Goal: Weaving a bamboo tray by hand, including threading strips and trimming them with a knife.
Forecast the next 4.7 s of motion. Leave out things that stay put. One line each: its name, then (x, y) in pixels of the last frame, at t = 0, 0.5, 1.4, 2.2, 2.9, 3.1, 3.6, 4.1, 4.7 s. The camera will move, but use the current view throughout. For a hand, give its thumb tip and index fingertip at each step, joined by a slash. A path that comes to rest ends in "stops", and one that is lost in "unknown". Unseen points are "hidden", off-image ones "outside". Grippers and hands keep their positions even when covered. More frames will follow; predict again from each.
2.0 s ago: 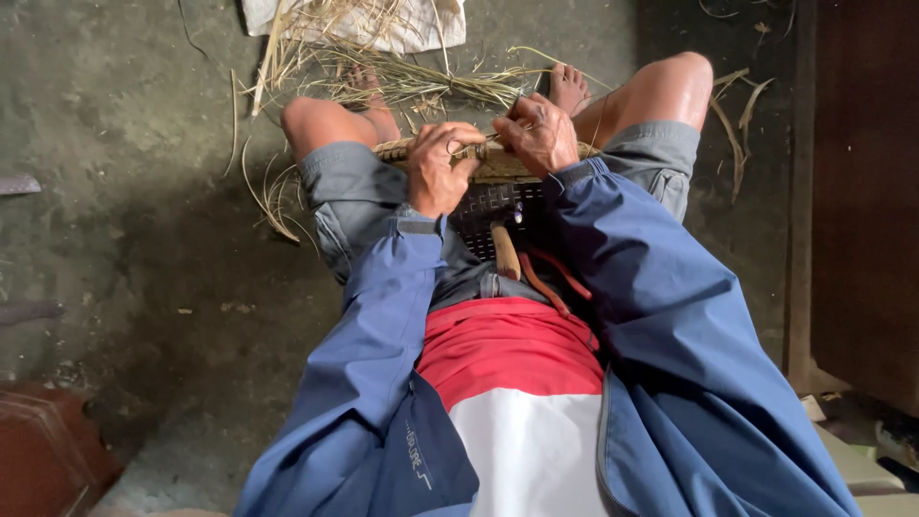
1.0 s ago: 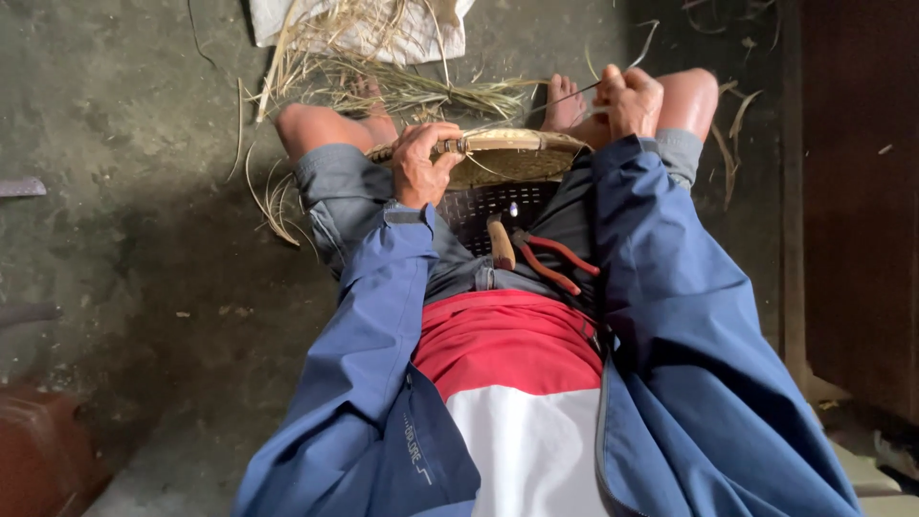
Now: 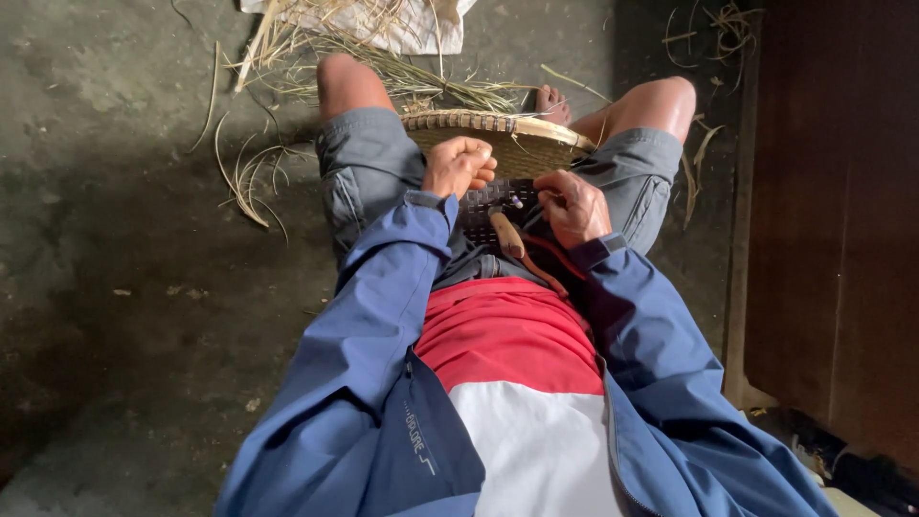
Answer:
wooden-handled knife: (503, 228) (503, 228) (574, 200) (543, 202) (537, 202) (537, 202) (540, 204) (544, 205) (553, 203)
left hand: (487, 151)/(489, 149) (493, 152)/(494, 149) (518, 129)/(510, 131) (503, 143)/(502, 144) (514, 145)/(512, 144) (515, 145)/(511, 143) (519, 149)/(509, 155) (506, 153)/(494, 162) (512, 155)/(501, 155)
right hand: (539, 193)/(536, 181) (518, 213)/(512, 208) (587, 232)/(572, 168) (525, 174)/(527, 145) (516, 164)/(521, 124) (519, 164)/(522, 124) (526, 165)/(524, 124) (531, 169)/(525, 128) (538, 166)/(529, 126)

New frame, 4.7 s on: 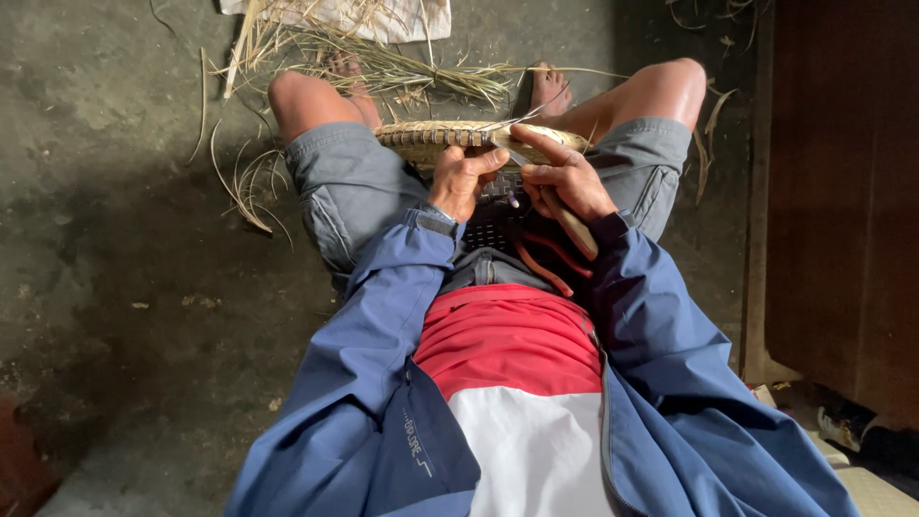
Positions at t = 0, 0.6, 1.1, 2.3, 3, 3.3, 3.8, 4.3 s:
wooden-handled knife: (550, 201) (556, 186) (548, 181) (565, 209) (607, 188) (599, 216) (580, 236) (578, 218)
thin bamboo binding strip: (540, 106) (540, 106) (540, 106) (544, 99) (550, 97) (541, 91) (542, 111) (529, 129)
left hand: (502, 156)/(492, 155) (494, 145)/(490, 150) (485, 150)/(470, 154) (479, 145)/(488, 123) (486, 148)/(476, 136) (482, 141)/(470, 133) (485, 171)/(480, 158) (498, 149)/(500, 144)
right hand: (527, 170)/(515, 128) (542, 146)/(531, 119) (540, 146)/(538, 118) (539, 168)/(540, 162) (609, 141)/(614, 137) (583, 156)/(571, 154) (550, 198)/(546, 201) (558, 184)/(548, 151)

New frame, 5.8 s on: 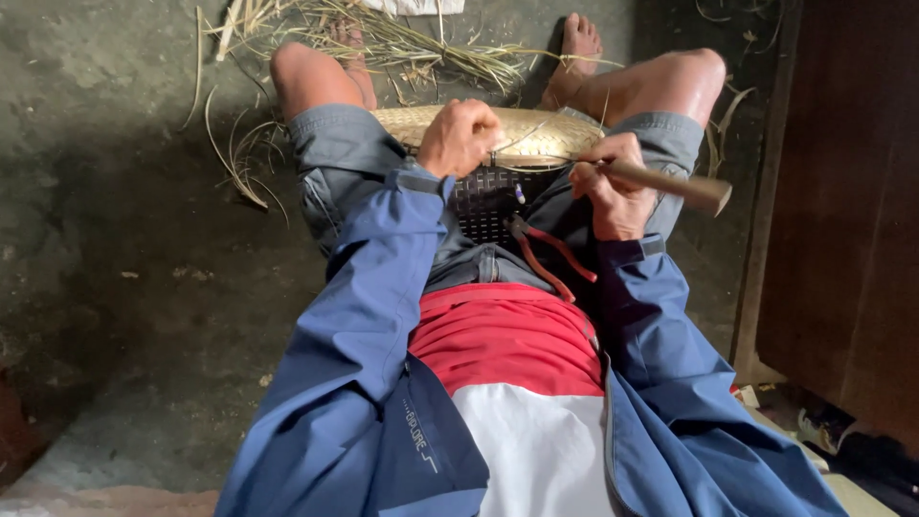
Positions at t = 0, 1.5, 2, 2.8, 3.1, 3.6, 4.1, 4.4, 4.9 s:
wooden-handled knife: (639, 175) (526, 205) (516, 205) (497, 210) (533, 192) (579, 180) (573, 187) (576, 181) (578, 175)
left hand: (501, 136)/(496, 138) (481, 124)/(483, 124) (482, 124)/(484, 124) (488, 122)/(486, 122) (445, 94)/(426, 60) (489, 156)/(474, 149) (474, 143)/(475, 142) (484, 146)/(480, 150) (459, 147)/(470, 151)
right hand: (578, 160)/(584, 157) (499, 211)/(494, 176) (487, 210)/(500, 195) (470, 201)/(488, 193) (500, 183)/(512, 171) (545, 176)/(554, 160) (540, 195)/(544, 174) (562, 189)/(546, 161) (566, 185)/(555, 158)

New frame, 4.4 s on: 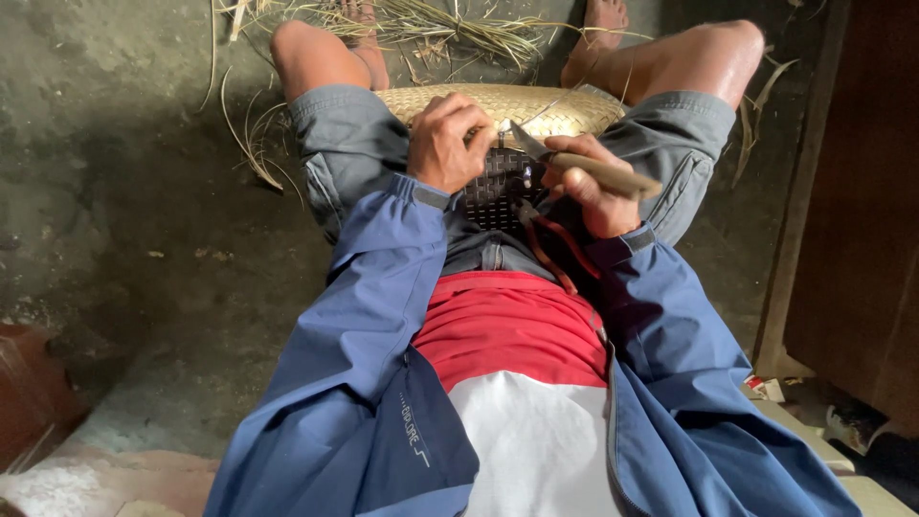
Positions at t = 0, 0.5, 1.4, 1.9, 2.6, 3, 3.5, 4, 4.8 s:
round woven bamboo tray: (497, 113) (502, 112) (511, 110) (519, 109) (521, 108) (524, 106) (533, 104) (500, 108) (499, 111)
wooden-handled knife: (582, 165) (583, 159) (555, 170) (552, 167) (553, 168) (551, 165) (539, 159) (610, 139) (566, 230)
left hand: (488, 127)/(484, 132) (463, 128)/(474, 132) (486, 118)/(485, 126) (486, 118)/(485, 128) (490, 120)/(485, 129) (494, 115)/(484, 124) (483, 73)/(474, 90) (506, 118)/(501, 110) (466, 101)/(474, 100)
right hand: (565, 174)/(551, 143) (571, 170)/(560, 140) (561, 186)/(542, 150) (555, 184)/(536, 151) (556, 184)/(536, 150) (555, 180)/(534, 147) (538, 171)/(520, 134) (620, 101)/(595, 101) (570, 258)/(546, 214)

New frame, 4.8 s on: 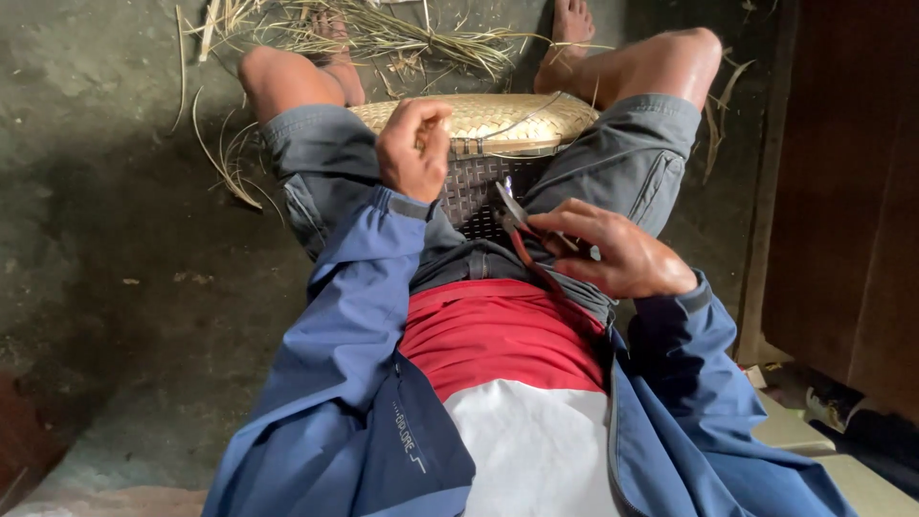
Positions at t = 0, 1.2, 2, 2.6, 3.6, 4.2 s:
round woven bamboo tray: (477, 124) (479, 121) (475, 100) (468, 111) (449, 111) (449, 111)
wooden-handled knife: (549, 237) (521, 251) stops
small purple and white awl: (508, 185) (508, 185) (508, 185) (578, 156) (522, 102) (520, 103)
left hand: (444, 116)/(451, 114) (458, 120)/(470, 136) (440, 77)/(465, 102) (455, 91)/(474, 113) (456, 106)/(467, 118) (457, 106)/(467, 118)
right hand: (554, 264)/(528, 222) (551, 155)/(550, 132) (529, 163)/(519, 145) (576, 143)/(570, 154) (522, 106)/(522, 102) (523, 104)/(520, 101)

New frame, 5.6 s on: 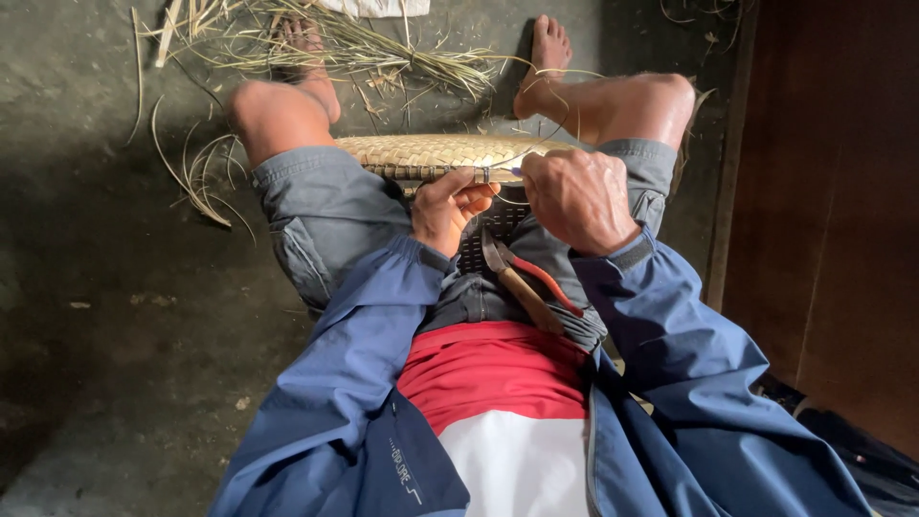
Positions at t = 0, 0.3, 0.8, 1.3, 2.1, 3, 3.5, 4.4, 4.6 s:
round woven bamboo tray: (459, 158) (458, 164) (459, 164) (454, 163) (449, 146) (457, 156) (469, 170) (480, 170) (476, 163)
small purple and white awl: (523, 171) (518, 174) (526, 175) (506, 172) (512, 143) (514, 169) (527, 167) (554, 162) (522, 159)
left hand: (470, 169)/(481, 179) (472, 172)/(480, 181) (471, 174)/(483, 182) (471, 170)/(480, 179) (455, 147)/(466, 154) (478, 172)/(486, 175) (487, 173)/(493, 180) (489, 171)/(500, 175) (488, 169)/(496, 181)
right hand: (531, 180)/(543, 190) (532, 180)/(542, 194) (538, 180)/(541, 189) (530, 181)/(538, 196) (532, 138)/(512, 152) (522, 176)/(520, 170) (530, 158)/(531, 163) (567, 130)/(570, 140) (511, 149)/(535, 166)

